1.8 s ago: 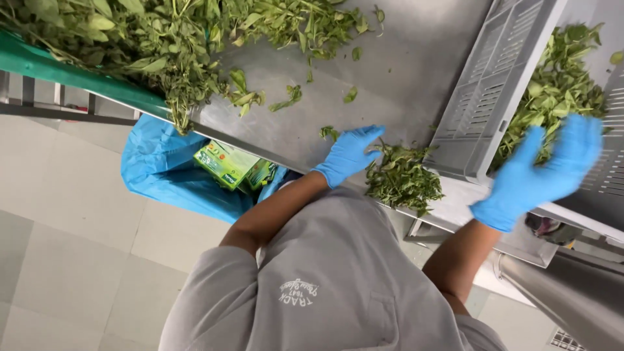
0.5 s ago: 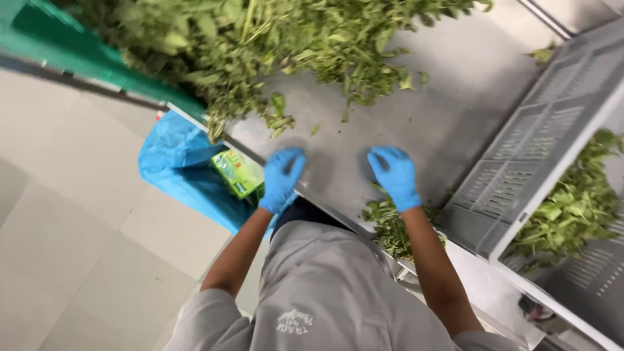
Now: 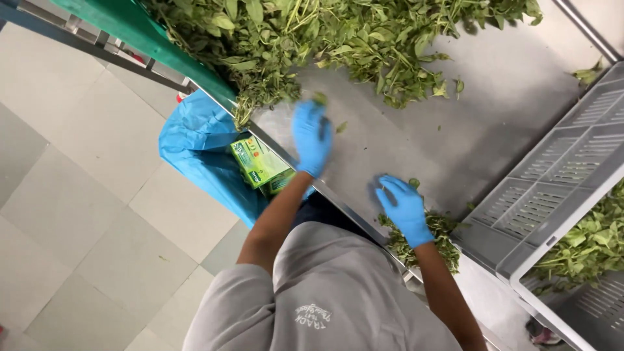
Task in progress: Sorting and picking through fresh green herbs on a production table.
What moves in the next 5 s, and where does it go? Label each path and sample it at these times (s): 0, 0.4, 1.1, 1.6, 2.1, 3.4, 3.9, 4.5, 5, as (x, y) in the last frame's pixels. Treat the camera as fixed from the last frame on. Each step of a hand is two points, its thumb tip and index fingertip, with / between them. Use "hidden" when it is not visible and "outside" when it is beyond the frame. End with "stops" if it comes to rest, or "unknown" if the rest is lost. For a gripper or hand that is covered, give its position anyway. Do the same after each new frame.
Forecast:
long leafy basil sprig: hidden hidden hidden hidden hidden (392, 132) (404, 159) (410, 176) (407, 207)
small clump of loose leaves: (317, 100) (378, 173) hidden hidden hidden hidden hidden hidden hidden
left hand: (332, 126)/(327, 110) (343, 133)/(343, 117) (397, 171)/(393, 146) (384, 125)/(386, 112) (361, 92)/(359, 81) (379, 156)/(379, 152) (383, 158)/(378, 132) (392, 179)/(397, 163) (410, 194)/(436, 193)
right hand: (376, 188)/(378, 178) (428, 187)/(435, 179) (455, 124)/(478, 111) (420, 181)/(424, 168) (419, 80)/(451, 60) (438, 157)/(467, 147) (415, 174)/(414, 173) (406, 168)/(415, 164) (412, 202)/(412, 191)

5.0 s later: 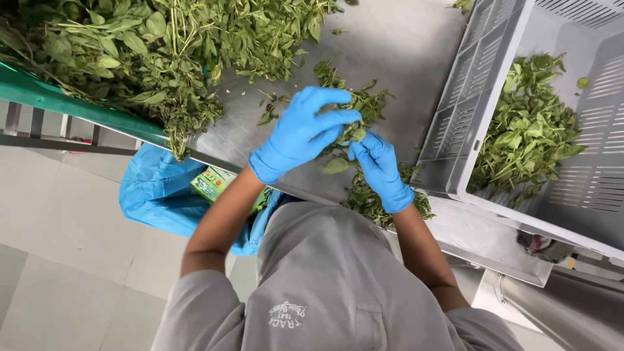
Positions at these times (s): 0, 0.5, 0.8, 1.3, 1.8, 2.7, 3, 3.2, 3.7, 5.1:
long leafy basil sprig: (346, 146) (352, 159) (350, 160) (411, 159) (385, 145) (371, 146) (369, 152) (369, 154) (374, 161) (383, 227)
left hand: (338, 129)/(355, 115) (343, 136)/(357, 128) (341, 128)/(343, 130) (387, 169)/(391, 155) (371, 139)/(370, 127) (359, 141)/(361, 137) (349, 137)/(347, 136) (368, 143)/(361, 135) (372, 167)/(346, 154) (370, 215)/(368, 211)
right hand: (355, 145)/(349, 134) (369, 156)/(361, 157) (368, 158)/(360, 163) (454, 144)/(448, 149) (420, 141)/(414, 130) (369, 152)/(380, 145) (369, 152)/(381, 153) (367, 157)/(377, 156) (375, 168)/(378, 167) (409, 231)/(411, 222)

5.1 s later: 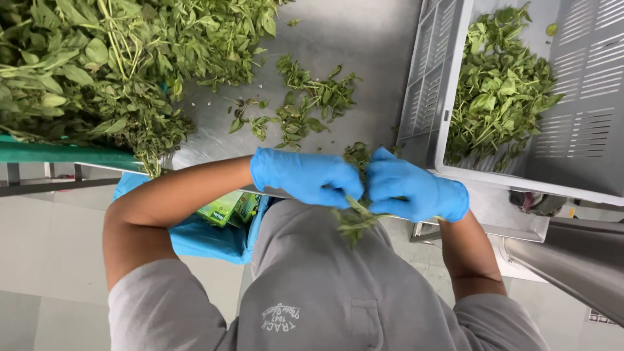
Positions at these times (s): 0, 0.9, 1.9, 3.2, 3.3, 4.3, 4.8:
long leafy basil sprig: (355, 214) (367, 146) (399, 135) (379, 139) (381, 132) (387, 135) (360, 150)
left hand: (340, 206)/(338, 202) (352, 135)/(352, 119) (367, 166)/(375, 153) (295, 71)/(282, 77) (331, 105)/(320, 98) (348, 128)/(348, 121) (338, 173)/(336, 167)
right hand: (382, 213)/(382, 204) (356, 149)/(362, 139) (414, 141)/(423, 132) (402, 137)/(396, 144) (409, 134)/(405, 145) (431, 119)/(410, 110) (364, 174)/(359, 172)

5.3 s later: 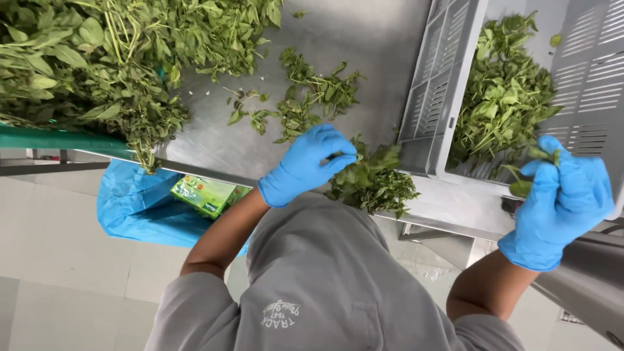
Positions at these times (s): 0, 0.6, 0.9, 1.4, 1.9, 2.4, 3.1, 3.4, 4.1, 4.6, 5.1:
long leafy basil sprig: (365, 166) (331, 147) (322, 146) (426, 125) hidden hidden hidden hidden hidden hidden hidden
broad-leaved basil sprig: (297, 114) (297, 114) (297, 114) (297, 114) (297, 114) (292, 99) (322, 100) (333, 96) (392, 116) (373, 135) (417, 119)
left hand: (349, 161)/(346, 154) (322, 128)/(323, 121) (287, 114)/(285, 110) (292, 132)/(291, 128) (322, 135)/(316, 129) (280, 112)/(276, 107) (280, 86)/(278, 64) (321, 105)/(302, 72) (374, 140)/(367, 110) (359, 63)/(356, 64) (372, 176)/(393, 131)
right hand: (539, 160)/(538, 149) (380, 134)/(375, 121) (335, 143)/(338, 120) (422, 150)/(431, 138) unknown

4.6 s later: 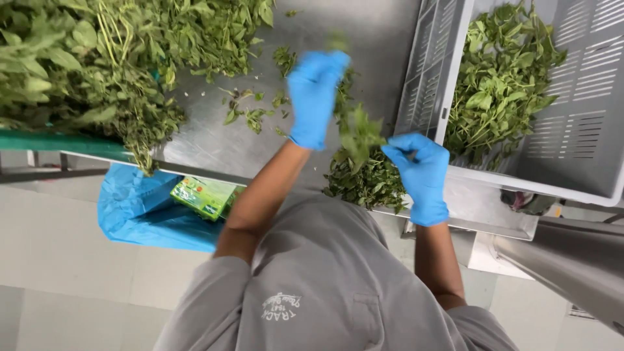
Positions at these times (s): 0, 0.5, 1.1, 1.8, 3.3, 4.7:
broad-leaved basil sprig: (361, 135) (402, 118) (416, 114) (368, 149) (459, 119) hidden
left hand: (344, 64)/(342, 65) (364, 176)/(383, 130) (371, 174)/(372, 132) (333, 108)/(347, 101) (371, 165)/(368, 124) (301, 161)/(293, 136)
right hand: (390, 149)/(395, 143) (415, 147)/(419, 139) (433, 148)/(440, 140) (391, 162)/(394, 154) (475, 152)/(478, 149) (353, 148)/(351, 145)

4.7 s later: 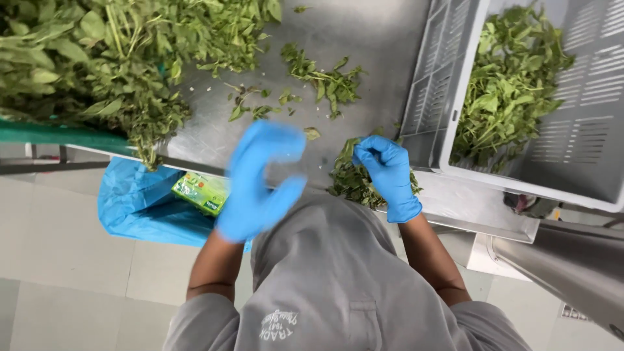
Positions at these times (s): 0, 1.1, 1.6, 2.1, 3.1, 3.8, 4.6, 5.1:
wilted basil sprig: (335, 84) (335, 84) (335, 84) (307, 41) (364, 142) (400, 140) (377, 162) (375, 172)
left hand: (308, 164)/(302, 139) (311, 118)/(305, 103) (356, 173)/(362, 162) (294, 133)/(293, 125) (337, 129)/(337, 90) (365, 150)/(368, 139) (356, 142)/(352, 131) (362, 152)/(365, 134)
right hand: (357, 150)/(356, 147) (386, 159)/(386, 149) (348, 104)/(350, 96) (334, 49)/(333, 48) (372, 118)/(370, 108) (424, 118)/(427, 107) (373, 147)/(373, 134) (378, 147)/(374, 137)

